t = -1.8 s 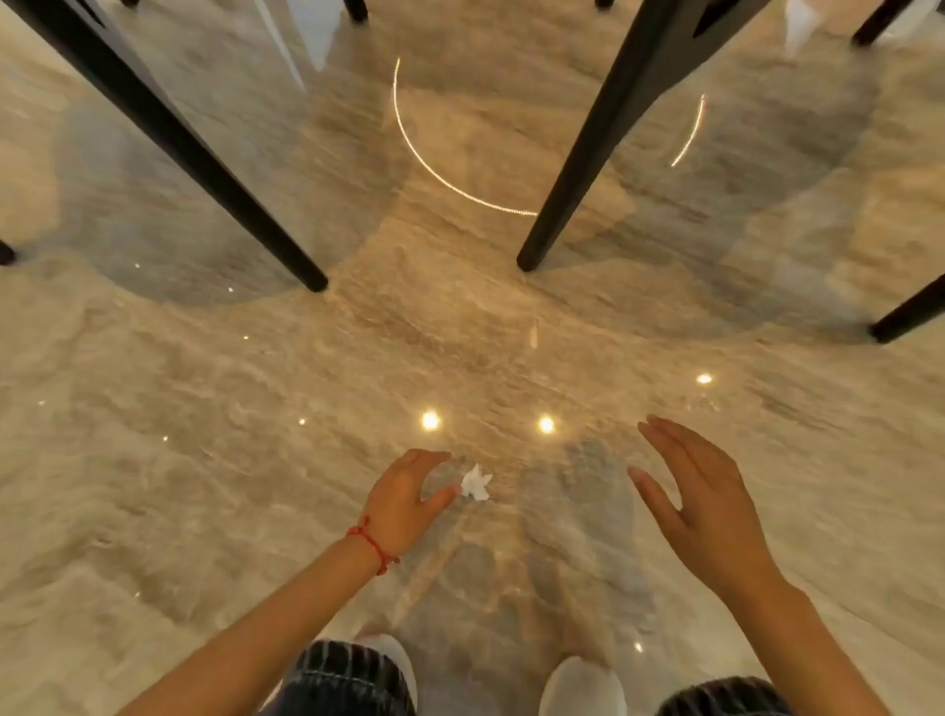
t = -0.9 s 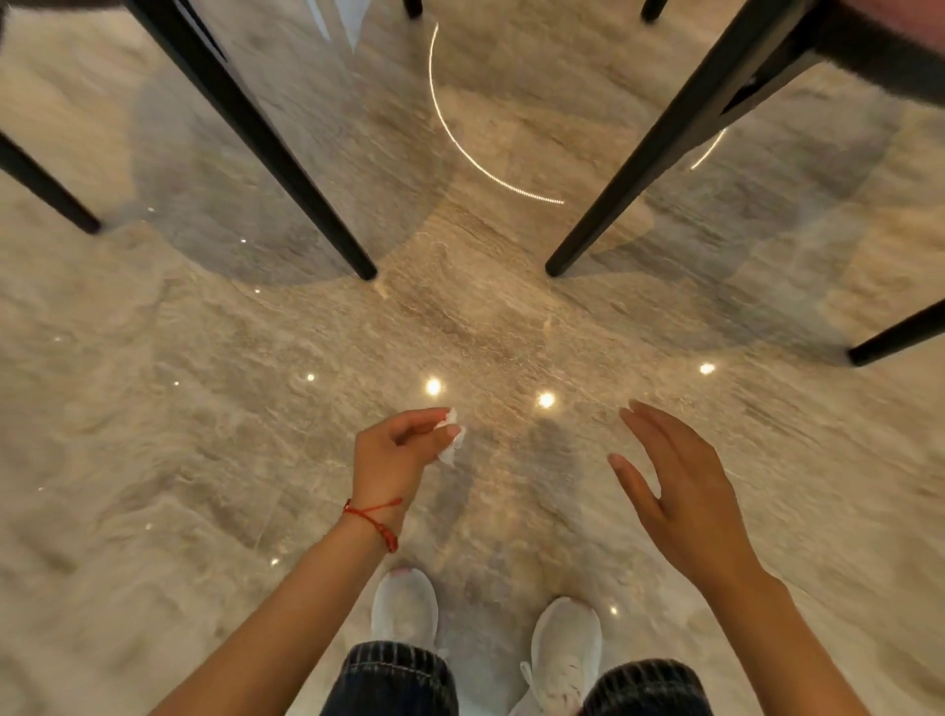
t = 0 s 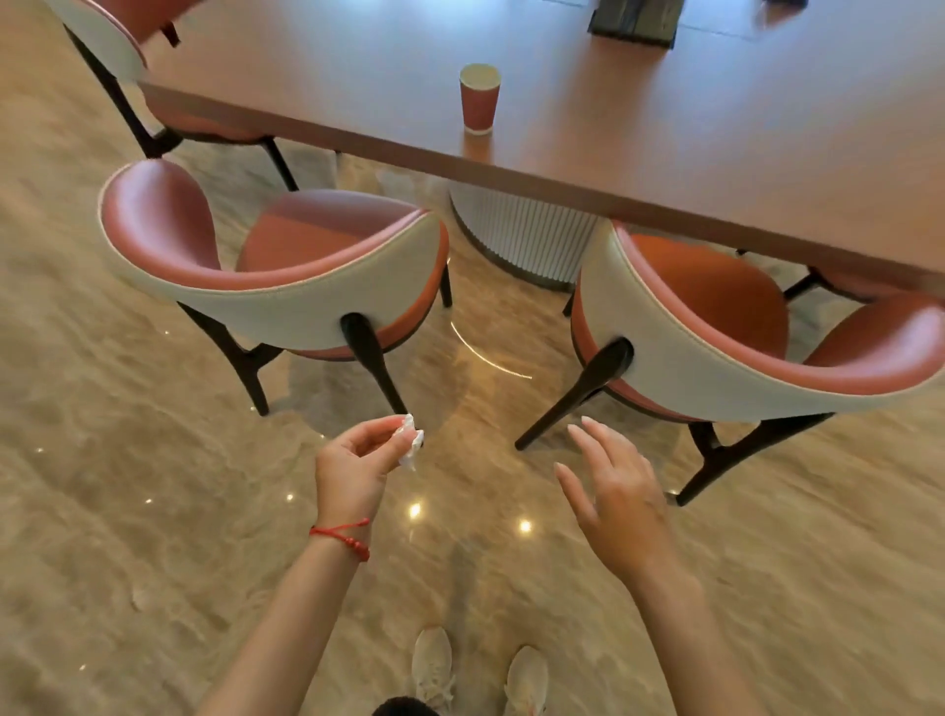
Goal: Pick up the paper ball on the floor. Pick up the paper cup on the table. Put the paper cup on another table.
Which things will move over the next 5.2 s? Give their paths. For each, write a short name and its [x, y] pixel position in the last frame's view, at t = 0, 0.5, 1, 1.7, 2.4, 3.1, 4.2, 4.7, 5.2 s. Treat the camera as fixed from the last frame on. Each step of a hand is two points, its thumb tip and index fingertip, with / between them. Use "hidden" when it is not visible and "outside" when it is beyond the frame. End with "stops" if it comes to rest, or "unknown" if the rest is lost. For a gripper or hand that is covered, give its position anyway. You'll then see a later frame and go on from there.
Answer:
crumpled white paper ball: [411, 440] [397, 326] [457, 162] [430, 110] [420, 137] [392, 154] outside outside outside
red paper cup: [480, 99] [480, 99] [480, 99] [480, 99] [476, 116] [446, 122] outside outside outside
left hand: [418, 429]/[409, 415] [404, 316]/[396, 306] [458, 164]/[454, 156] [434, 116]/[429, 106] [421, 142]/[416, 135] [390, 155]/[383, 154] outside outside outside
right hand: [558, 473]/[572, 431] [532, 358]/[551, 316] [547, 180]/[553, 150] [475, 117]/[500, 92] [461, 133]/[484, 104] [438, 146]/[447, 103] outside outside outside

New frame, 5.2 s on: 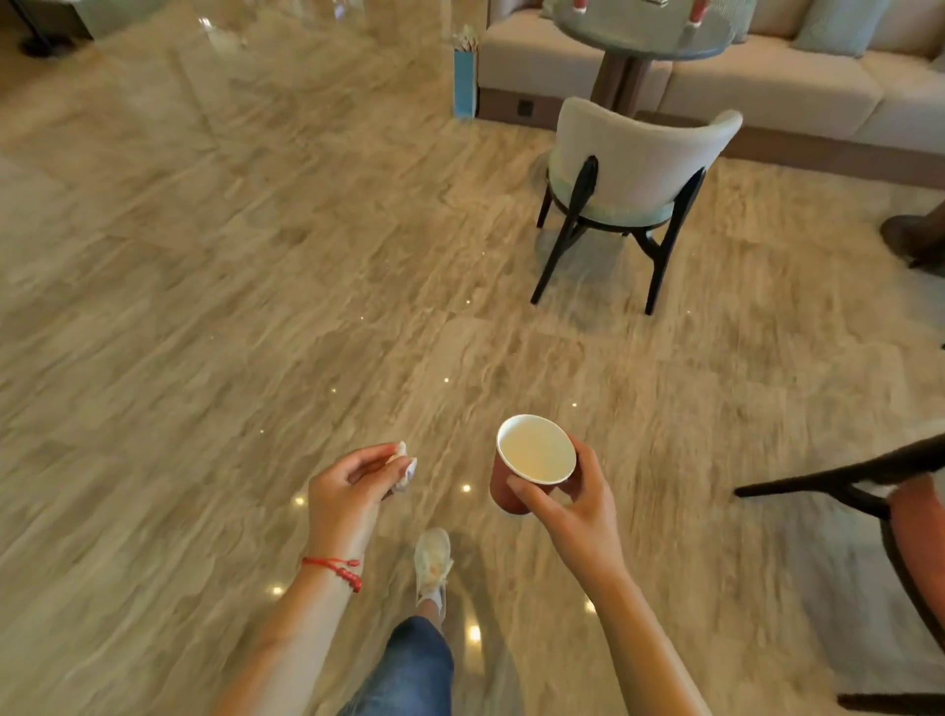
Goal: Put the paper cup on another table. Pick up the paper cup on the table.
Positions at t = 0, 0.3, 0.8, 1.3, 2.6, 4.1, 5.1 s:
crumpled white paper ball: [403, 466] [414, 299] [461, 176] [469, 79] outside outside outside
red paper cup: [530, 464] [523, 284] [537, 153] [526, 76] outside outside outside
left hand: [409, 458]/[401, 445] [419, 297]/[414, 286] [462, 174]/[460, 164] [471, 80]/[467, 71] outside outside outside
right hand: [510, 484]/[545, 439] [507, 298]/[536, 268] [525, 165]/[547, 143] [517, 82]/[533, 71] outside outside outside

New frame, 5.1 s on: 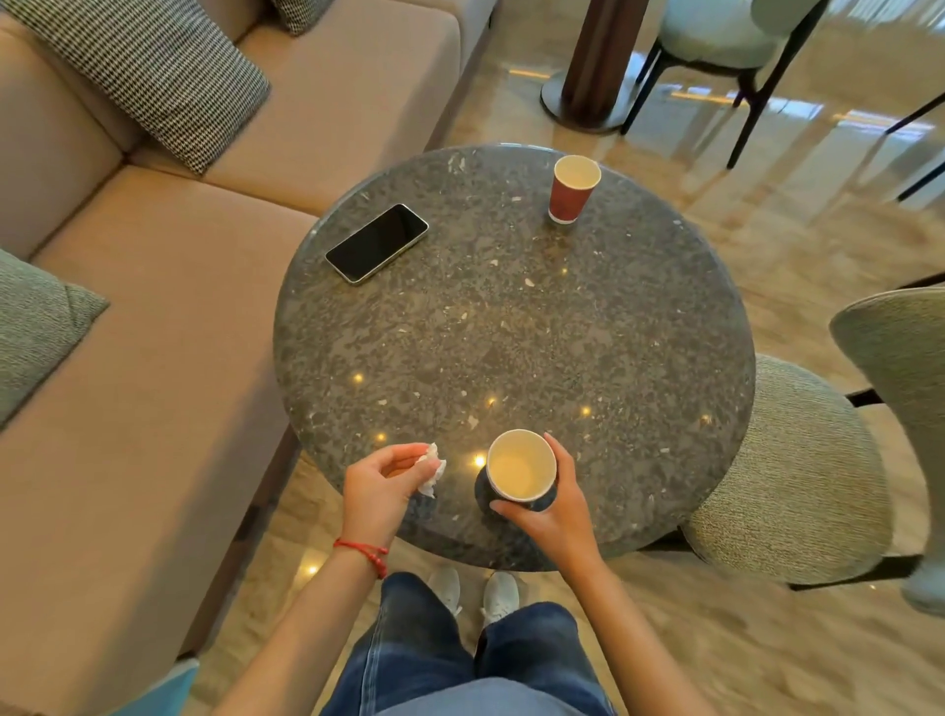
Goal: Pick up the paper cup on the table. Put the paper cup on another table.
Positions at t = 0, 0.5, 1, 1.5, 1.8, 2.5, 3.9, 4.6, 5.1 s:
crumpled white paper ball: [431, 469] [457, 465] [594, 517] outside outside outside outside outside outside
red paper cup: [521, 466] [546, 469] [706, 586] outside outside outside outside outside outside
red paper cup: [518, 481] [538, 485] [687, 597] outside outside outside outside outside outside
left hand: [438, 458]/[432, 444] [463, 455]/[459, 441] [606, 510]/[607, 497] outside outside outside outside outside outside
right hand: [487, 505]/[538, 433] [509, 496]/[562, 450] [650, 588]/[722, 574] outside outside outside outside outside outside

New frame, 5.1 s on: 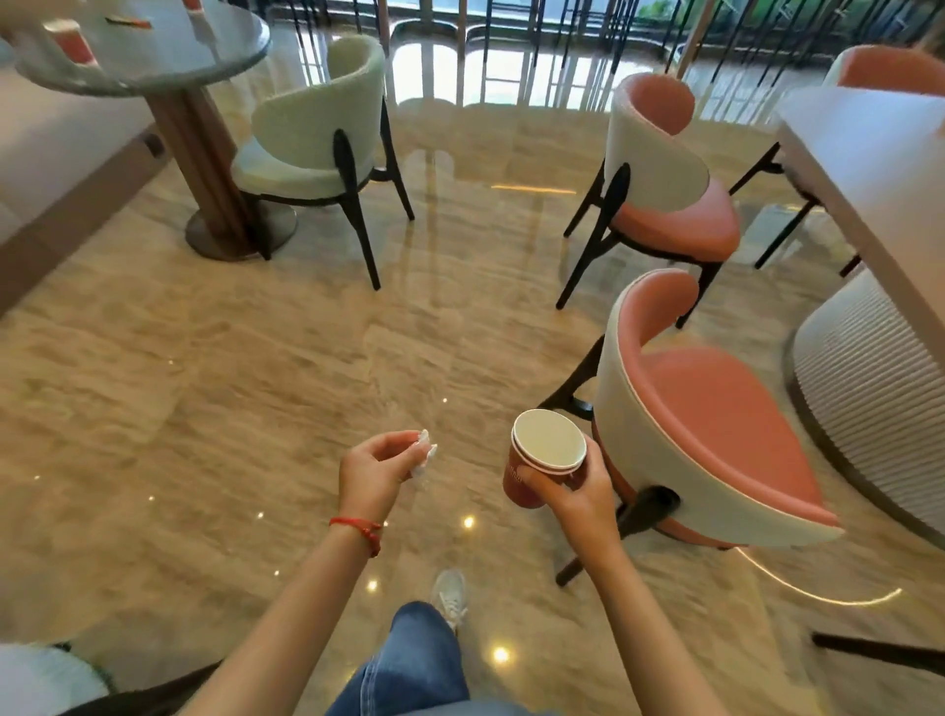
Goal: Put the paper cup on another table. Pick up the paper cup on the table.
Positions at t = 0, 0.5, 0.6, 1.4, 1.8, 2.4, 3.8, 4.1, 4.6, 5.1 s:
crumpled white paper ball: [424, 452] [363, 314] [341, 298] [134, 309] outside outside outside outside outside outside
red paper cup: [548, 447] [454, 286] [424, 266] [198, 250] [38, 235] outside outside outside outside outside
red paper cup: [540, 469] [454, 303] [426, 284] [212, 261] [51, 247] outside outside outside outside outside
left hand: [432, 443]/[425, 434] [366, 303]/[359, 300] [344, 288]/[336, 283] [129, 302]/[117, 303] outside outside outside outside outside outside
right hand: [517, 475]/[551, 431] [436, 310]/[455, 270] [410, 291]/[423, 254] [207, 273]/[193, 246] [41, 259]/[33, 231] outside outside outside outside outside

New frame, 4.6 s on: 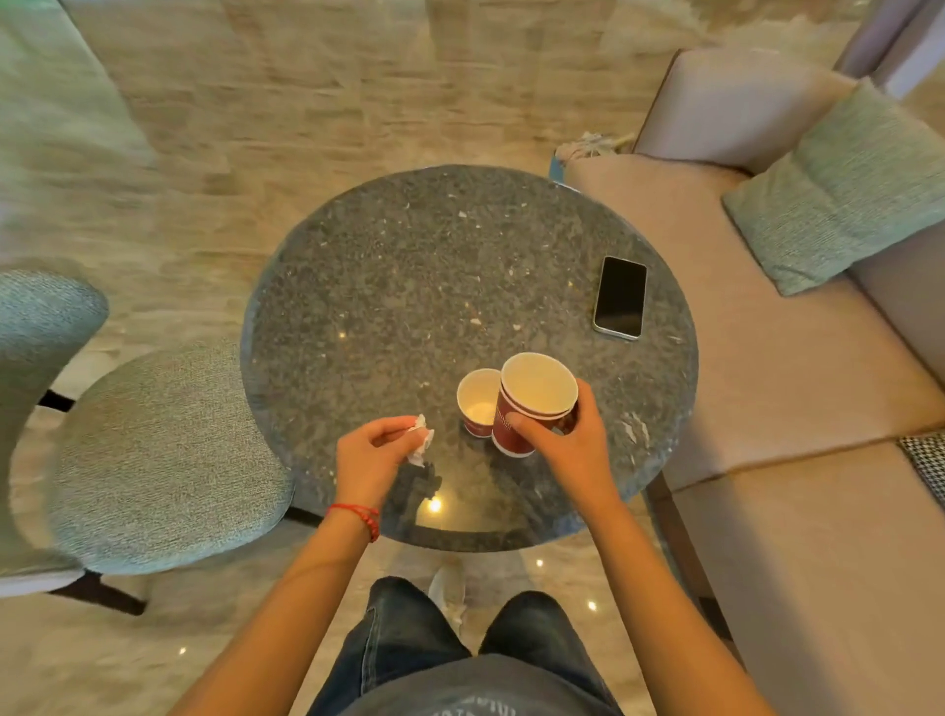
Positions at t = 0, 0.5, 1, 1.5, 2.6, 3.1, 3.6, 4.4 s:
crumpled white paper ball: [421, 440] [406, 426] [400, 429] [425, 422] outside outside outside hidden
red paper cup: [536, 391] [494, 363] [484, 395] [516, 402] outside outside hidden hidden
red paper cup: [529, 416] [492, 385] [483, 403] [512, 413] outside outside outside hidden
red paper cup: [480, 403] [480, 403] [480, 403] [503, 427] outside outside outside hidden
left hand: [424, 430]/[420, 416] [409, 417]/[405, 405] [401, 421]/[397, 411] [428, 414]/[426, 404] outside outside outside unknown
right hand: [508, 420]/[547, 374] [470, 392]/[507, 343] [457, 432]/[491, 375] [483, 432]/[518, 396] outside outside unknown

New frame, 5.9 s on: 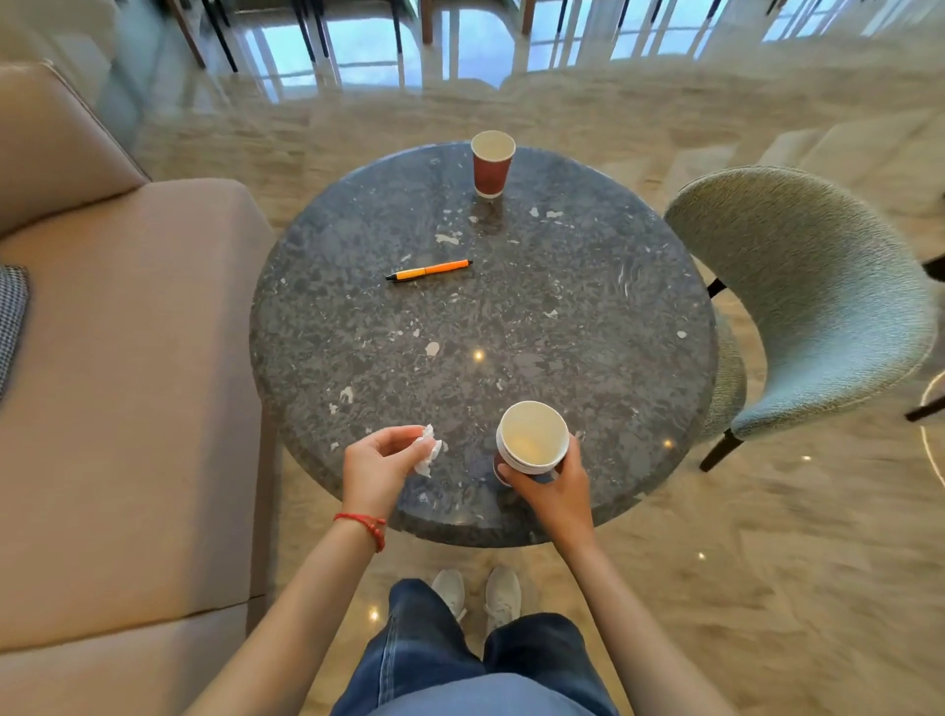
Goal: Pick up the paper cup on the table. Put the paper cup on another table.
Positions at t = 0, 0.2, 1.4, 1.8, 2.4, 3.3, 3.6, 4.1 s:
crumpled white paper ball: [428, 450] [469, 446] outside outside outside outside outside outside
red paper cup: [533, 434] [581, 447] outside outside outside outside outside outside
red paper cup: [530, 444] [575, 456] outside outside outside outside outside outside
red paper cup: [527, 455] [569, 466] outside outside outside outside outside outside
red paper cup: [521, 466] [557, 477] outside outside outside outside outside outside
left hand: [432, 437]/[427, 426] [476, 434]/[472, 423] outside outside outside outside outside outside
right hand: [496, 468]/[537, 428] [535, 478]/[580, 447] outside outside outside outside outside outside

